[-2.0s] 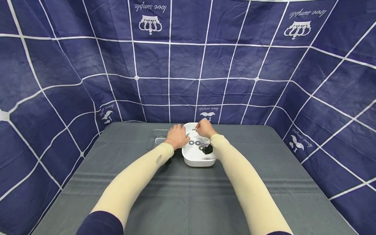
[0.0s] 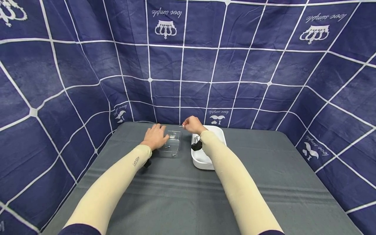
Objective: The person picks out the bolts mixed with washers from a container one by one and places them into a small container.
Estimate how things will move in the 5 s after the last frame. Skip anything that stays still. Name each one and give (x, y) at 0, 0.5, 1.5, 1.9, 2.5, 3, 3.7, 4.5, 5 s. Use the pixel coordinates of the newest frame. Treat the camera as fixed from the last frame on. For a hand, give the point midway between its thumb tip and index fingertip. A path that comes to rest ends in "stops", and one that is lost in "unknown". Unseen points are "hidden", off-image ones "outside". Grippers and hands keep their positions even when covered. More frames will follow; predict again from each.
small silver bolt: (181, 127) (177, 127) (168, 129) (168, 131) (169, 135) (171, 136) (171, 136) hidden hidden
left hand: (163, 131) (162, 134) (161, 135) (161, 135) (161, 134) (161, 135) (161, 134) (171, 133) (177, 132)
right hand: (181, 128) (177, 128) (168, 130) (168, 132) (167, 134) (169, 134) (175, 134) (185, 131) (195, 131)

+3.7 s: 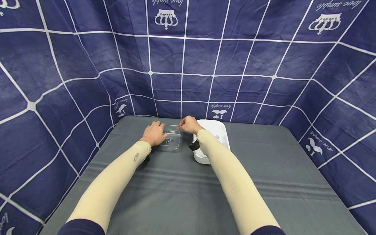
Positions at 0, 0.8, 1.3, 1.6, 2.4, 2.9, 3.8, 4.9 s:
left hand: (162, 129) (172, 128) (178, 128) (182, 127) (191, 126) (195, 128) stops
right hand: (176, 129) (186, 126) (196, 126) (203, 126) (214, 127) (218, 128) (217, 127) (202, 129)

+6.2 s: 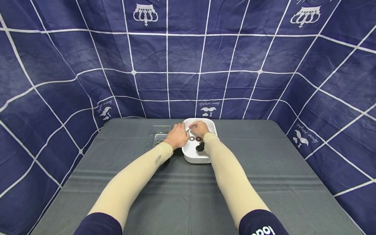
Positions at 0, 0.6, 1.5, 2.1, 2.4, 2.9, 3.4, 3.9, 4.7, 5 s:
small silver bolt: (189, 130) (189, 130) (190, 131) (190, 131) (191, 129) (192, 128) (189, 127) (186, 123) (177, 120) (173, 120)
left hand: (182, 130) (182, 130) (182, 130) (182, 130) (182, 131) (182, 130) (179, 129) (174, 127) (164, 127) (160, 128)
right hand: (188, 130) (188, 131) (189, 132) (190, 132) (192, 131) (192, 130) (189, 128) (187, 125) (177, 122) (173, 122)

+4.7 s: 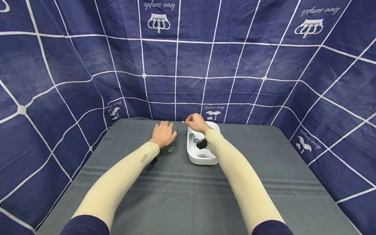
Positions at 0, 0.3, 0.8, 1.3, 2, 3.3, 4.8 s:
small silver bolt: (184, 121) (180, 122) (175, 122) (169, 123) (166, 125) (167, 132) hidden
left hand: (171, 128) (167, 129) (162, 129) (158, 130) (156, 132) (156, 132) (169, 129)
right hand: (184, 124) (180, 123) (175, 124) (169, 125) (166, 126) (169, 127) (195, 126)

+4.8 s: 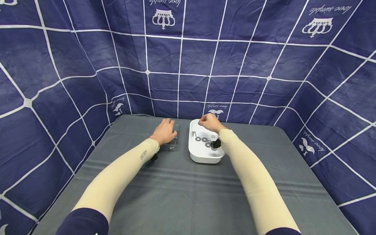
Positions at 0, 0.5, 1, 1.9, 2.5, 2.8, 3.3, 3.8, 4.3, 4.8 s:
left hand: (172, 126) (180, 126) (189, 126) (191, 129) stops
right hand: (197, 124) (206, 126) (210, 126) (216, 128) (209, 127) (203, 128) (197, 128) (197, 130) stops

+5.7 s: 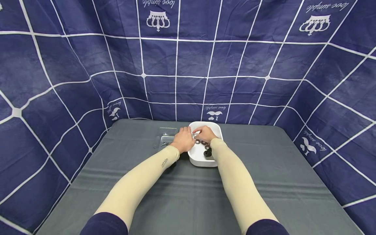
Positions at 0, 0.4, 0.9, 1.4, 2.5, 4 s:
small silver bolt: (194, 136) (194, 136) (195, 137) (196, 138) (199, 136) (194, 127)
left hand: (189, 134) (189, 134) (189, 135) (189, 134) (189, 135) (180, 129)
right hand: (192, 136) (192, 137) (194, 138) (195, 138) (201, 136) (195, 127)

